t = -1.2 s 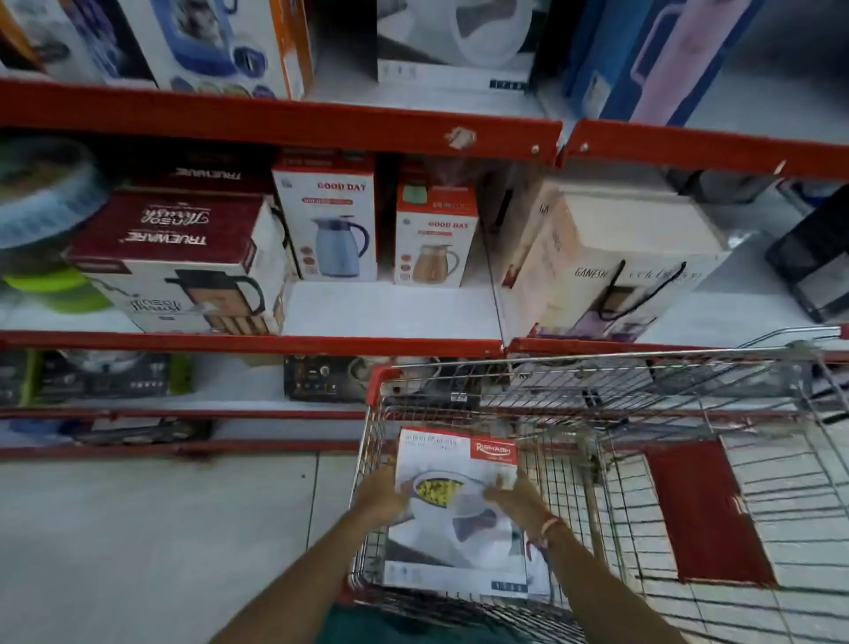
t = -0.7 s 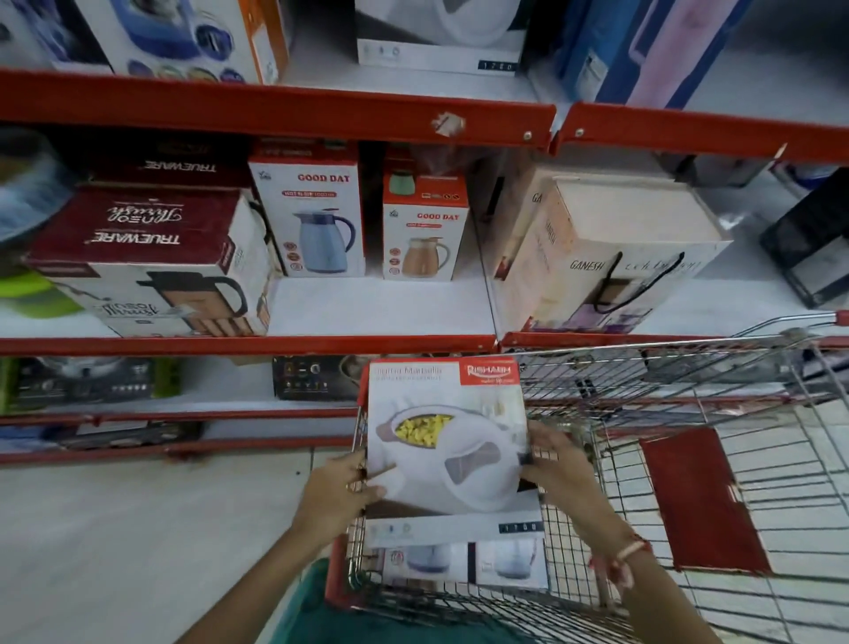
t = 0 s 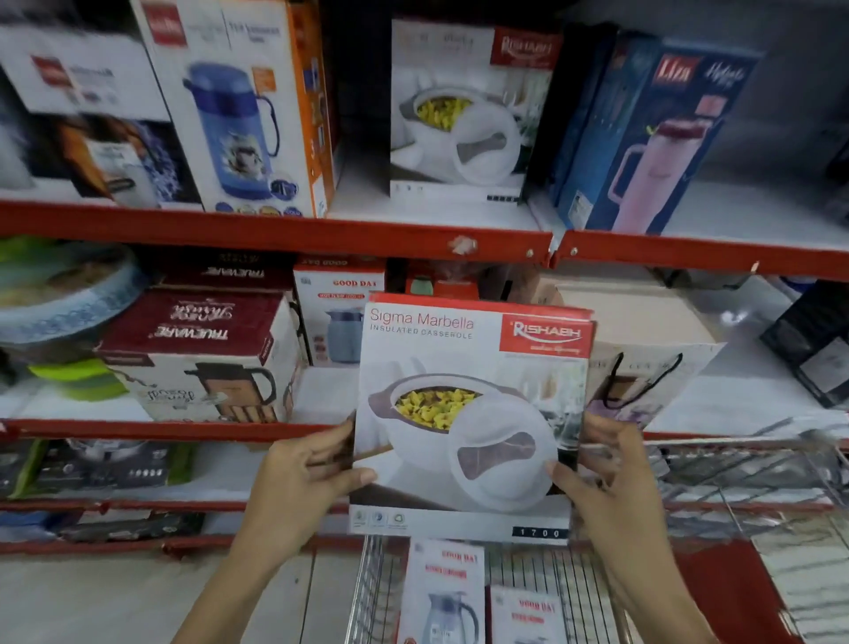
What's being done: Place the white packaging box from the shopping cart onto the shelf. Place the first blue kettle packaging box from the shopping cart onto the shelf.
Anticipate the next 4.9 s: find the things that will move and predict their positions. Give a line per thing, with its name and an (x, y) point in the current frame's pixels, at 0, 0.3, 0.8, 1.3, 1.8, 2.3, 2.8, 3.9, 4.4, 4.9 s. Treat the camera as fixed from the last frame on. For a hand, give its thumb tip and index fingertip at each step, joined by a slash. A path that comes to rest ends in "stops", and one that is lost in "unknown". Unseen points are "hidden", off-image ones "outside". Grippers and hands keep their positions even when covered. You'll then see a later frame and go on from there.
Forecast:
white Rishabh casserole box: (470, 421) (482, 239) (482, 142) (472, 140) (472, 132) stops
larger Good Day blue kettle box: (442, 598) (442, 598) (442, 598) (442, 598) (442, 598) (448, 609) (443, 614) (420, 508) (332, 340) (339, 351)
left hand: (368, 484)/(374, 427) (372, 311)/(363, 248) (388, 206)/(366, 154) (393, 200)/(377, 156) (410, 330)/(412, 313) (426, 605)/(414, 579) (419, 624)/(409, 608) (392, 569)/(374, 529) (311, 403)/(284, 387) (315, 415)/(293, 399)
right hand: (544, 461)/(581, 423) (563, 301)/(613, 253) (533, 190)/(584, 150) (517, 192)/(557, 148) (507, 345)/(513, 324) (479, 627)/(477, 629) (454, 618)/(462, 604) (462, 546)/(477, 476) (368, 392)/(392, 357) (369, 401)/(389, 377)

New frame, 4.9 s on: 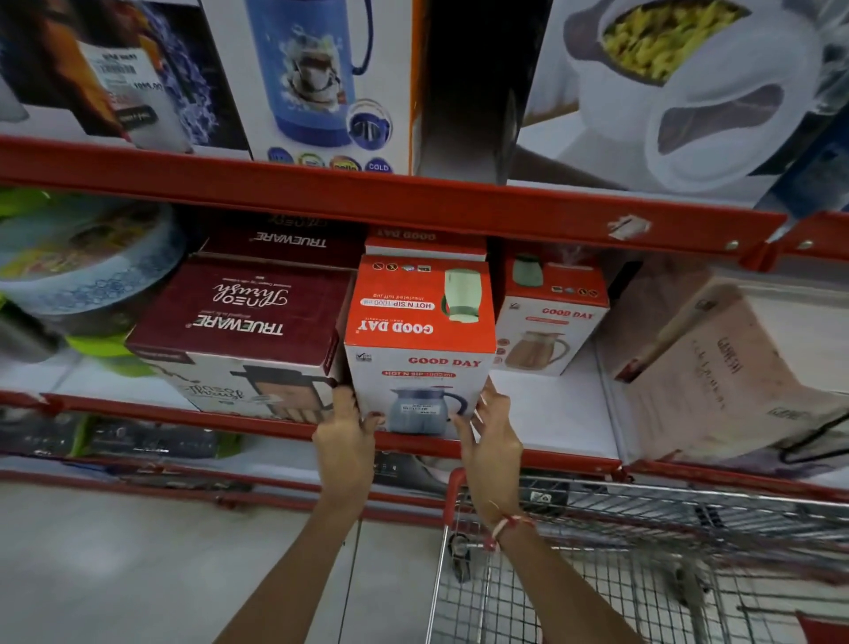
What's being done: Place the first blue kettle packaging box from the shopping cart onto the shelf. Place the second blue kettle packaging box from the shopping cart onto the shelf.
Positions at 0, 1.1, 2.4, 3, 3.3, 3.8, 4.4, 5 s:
smaller Good Day blue kettle box: hidden outside outside (619, 420) (573, 387) stops
left hand: (385, 425)/(360, 404) (519, 612)/(516, 590) outside/(516, 635) (547, 459)/(530, 413) (518, 426)/(506, 398) (451, 448)/(451, 436) (388, 456)/(377, 401) (510, 491)/(506, 451)
right hand: (454, 416)/(480, 386) outside/(602, 634) outside/(633, 629) (662, 477)/(683, 445) (611, 435)/(628, 408) (570, 449)/(578, 426) (436, 461)/(489, 368) (562, 466)/(560, 460)

